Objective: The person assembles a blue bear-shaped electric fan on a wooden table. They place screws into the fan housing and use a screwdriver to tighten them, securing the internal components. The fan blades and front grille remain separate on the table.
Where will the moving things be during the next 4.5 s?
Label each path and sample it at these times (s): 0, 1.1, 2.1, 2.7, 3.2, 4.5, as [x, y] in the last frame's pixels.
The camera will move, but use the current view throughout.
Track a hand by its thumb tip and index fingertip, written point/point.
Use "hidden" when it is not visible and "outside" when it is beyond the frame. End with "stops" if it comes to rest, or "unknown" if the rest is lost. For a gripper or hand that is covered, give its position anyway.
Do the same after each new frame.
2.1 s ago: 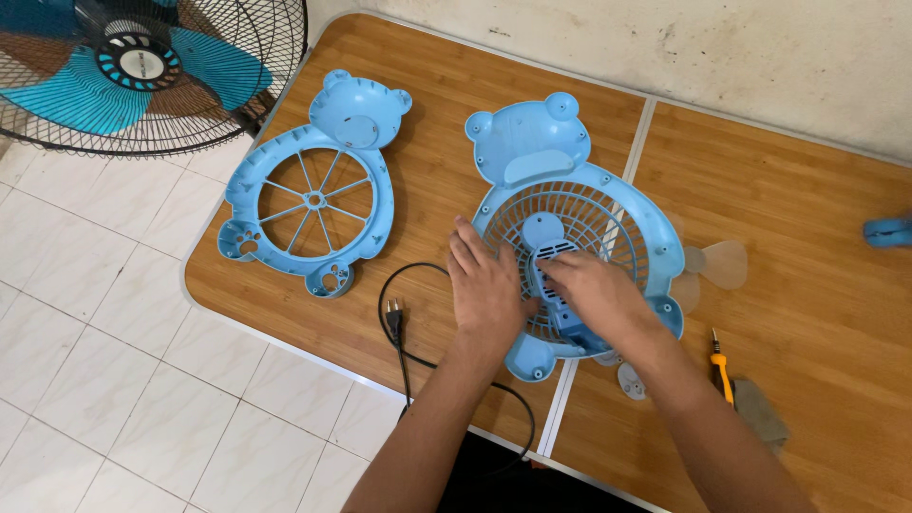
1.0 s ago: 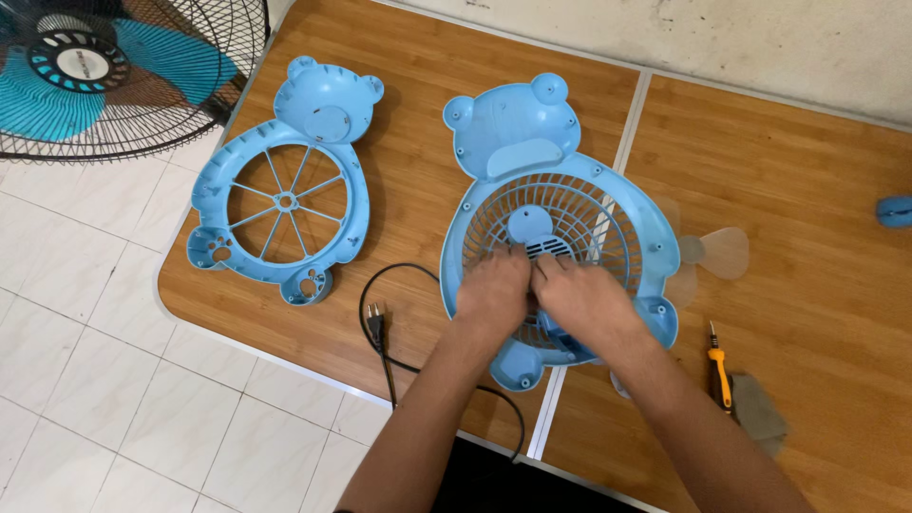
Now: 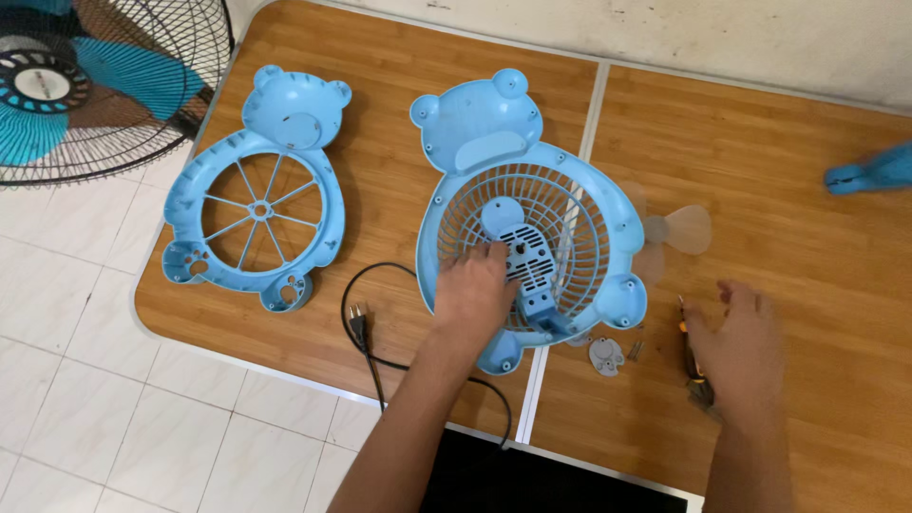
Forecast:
blue bear-shaped fan housing with motor: [524, 221] [527, 217] [528, 191] [526, 195] [526, 204] [523, 216]
yellow and black screwdriver: [690, 345] [639, 236] [584, 193] [582, 194] [579, 196] [547, 245]
left hand: [516, 288]/[498, 259] [508, 264]/[506, 264] [508, 255]/[506, 252] [502, 248]/[503, 250] [508, 264]/[510, 253] [504, 278]/[503, 270]
right hand: [691, 306]/[724, 283] [627, 251]/[638, 236] [581, 215]/[592, 198] [578, 216]/[590, 201] [575, 216]/[585, 201] [537, 257]/[541, 244]

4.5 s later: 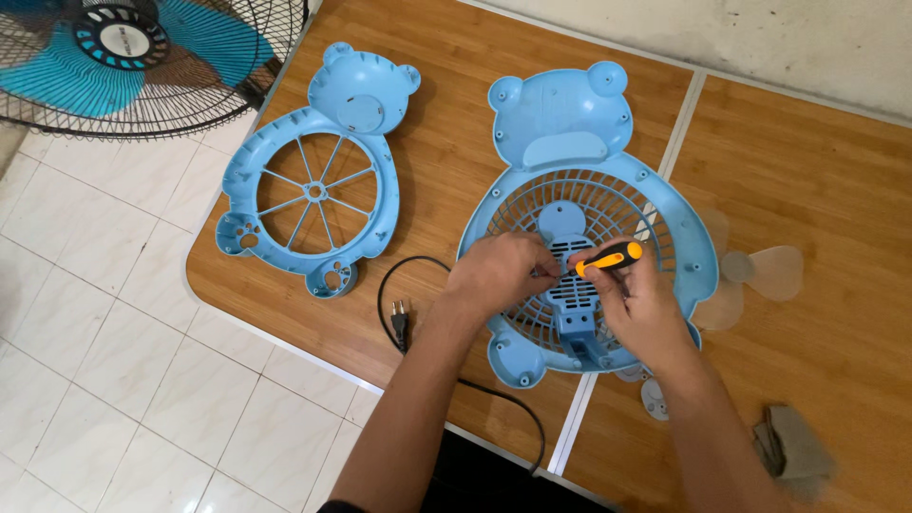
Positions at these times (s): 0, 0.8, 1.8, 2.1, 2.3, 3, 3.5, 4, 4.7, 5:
blue bear-shaped fan housing with motor: [581, 224] [589, 242] [578, 230] [578, 224] [575, 224] [565, 228] [565, 221] stops
yellow and black screwdriver: [604, 259] [613, 260] [572, 269] [569, 265] [570, 258] [566, 265] stops
left hand: [551, 286]/[550, 277] [538, 264]/[536, 227] [482, 270]/[461, 203] [482, 267]/[460, 201] [488, 260]/[462, 201] [491, 255]/[466, 194] [539, 277]/[526, 273] [543, 283]/[529, 270] stops
right hand: [590, 270]/[596, 256] [588, 278]/[627, 228] [561, 277]/[572, 240] [552, 276]/[556, 236] [565, 272]/[578, 212] [544, 276]/[560, 235] [556, 275]/[561, 232] [543, 279]/[554, 241] [542, 275]/[554, 242] [552, 278]/[563, 243]

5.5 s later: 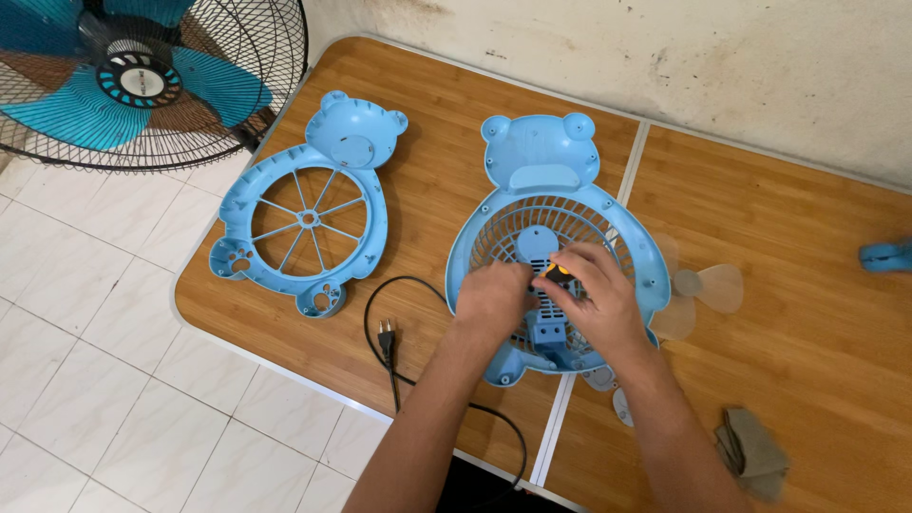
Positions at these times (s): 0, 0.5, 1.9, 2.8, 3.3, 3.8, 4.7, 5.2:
yellow and black screwdriver: [557, 271] [567, 263] [560, 268] [551, 260] [563, 261] [629, 252] hidden hidden
left hand: [536, 303]/[523, 288] [535, 299]/[524, 286] [532, 289]/[521, 286] [534, 292]/[522, 287] [535, 292]/[523, 284] [528, 290]/[531, 285] [521, 304]/[519, 253] [517, 301]/[517, 244]
right hand: [534, 284]/[552, 253] [555, 275]/[572, 236] [539, 279]/[553, 244] [543, 275]/[548, 230] [550, 271]/[564, 233] [592, 255]/[599, 228] [548, 304]/[536, 294] [544, 312]/[538, 306]

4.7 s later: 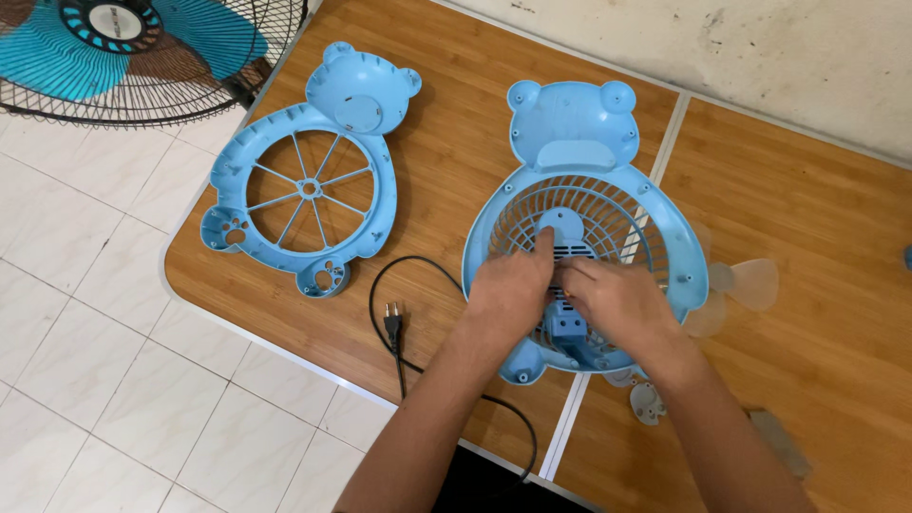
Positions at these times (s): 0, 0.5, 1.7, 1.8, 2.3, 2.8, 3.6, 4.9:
yellow and black screwdriver: hidden hidden [592, 218] [589, 217] [570, 218] [573, 222] [648, 179] [597, 192]
left hand: [540, 290]/[542, 234] [536, 285]/[541, 223] [577, 291]/[532, 243] [580, 291]/[535, 246] [581, 292]/[531, 229] [581, 294]/[531, 232] [557, 237]/[566, 200] [556, 213]/[562, 206]
right hand: [571, 292]/[559, 280] [565, 300]/[559, 293] [572, 217]/[574, 206] [569, 216]/[571, 206] [570, 221]/[566, 212] [564, 228]/[560, 214] [637, 171]/[667, 153] [580, 209]/[598, 150]

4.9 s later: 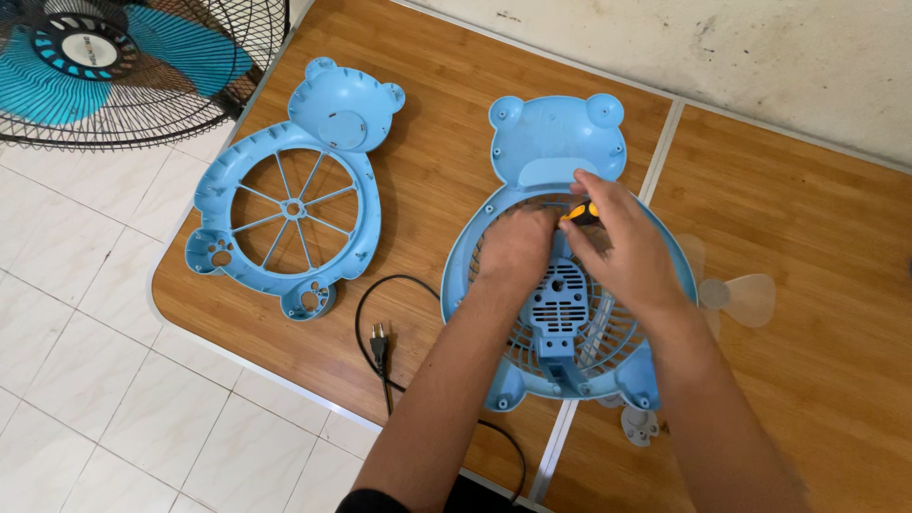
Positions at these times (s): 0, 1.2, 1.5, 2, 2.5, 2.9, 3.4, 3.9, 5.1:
blue bear-shaped fan housing with motor: [564, 247] [564, 248] [564, 249] [571, 250] [572, 251] [573, 250] [573, 241] [575, 238] [593, 234]
yellow and black screwdriver: [580, 214] [575, 205] [577, 214] [650, 210] [616, 240] [618, 238] [579, 285] [619, 277] [569, 288]
left hand: [545, 229]/[551, 222] [535, 239]/[547, 229] [536, 239]/[544, 230] [549, 227]/[558, 219] [549, 295]/[542, 297] [537, 300]/[543, 301] [544, 323]/[533, 285] [546, 318]/[534, 289] [508, 219]/[494, 208]
right hand: [565, 230]/[580, 172] [570, 217]/[578, 172] [562, 223]/[578, 194] [645, 199]/[674, 177] [593, 245]/[596, 208] [595, 244]/[598, 208] [569, 300]/[570, 274] [586, 276]/[592, 260] [558, 300]/[556, 281]

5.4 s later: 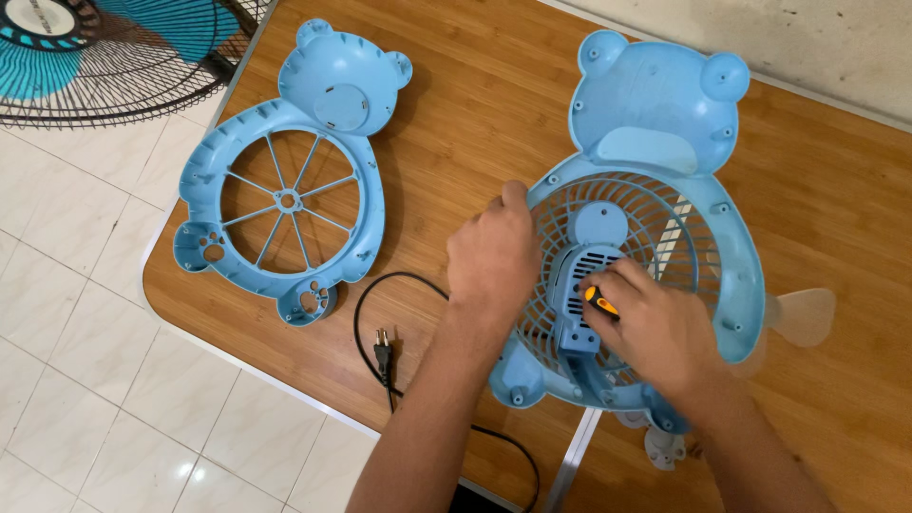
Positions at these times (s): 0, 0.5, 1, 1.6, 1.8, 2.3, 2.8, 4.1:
blue bear-shaped fan housing with motor: [630, 232] [668, 167] [673, 175] [677, 182] [678, 185] [668, 195] [647, 202] [622, 209]
yellow and black screwdriver: [600, 301] [662, 294] [638, 305] [633, 301] [628, 293] [625, 282] [687, 271] [589, 230]
left hand: [528, 222]/[514, 208] [541, 190]/[519, 184] [542, 193]/[521, 186] [545, 197]/[521, 191] [545, 201]/[523, 196] [541, 211]/[519, 204] [528, 216]/[506, 211] [513, 238]/[499, 217]
right hand: [585, 311]/[589, 289] [637, 275]/[648, 264] [623, 283]/[635, 277] [615, 280]/[627, 274] [610, 281]/[623, 271] [609, 274]/[621, 258] [668, 260]/[684, 245] [560, 254]/[591, 219]

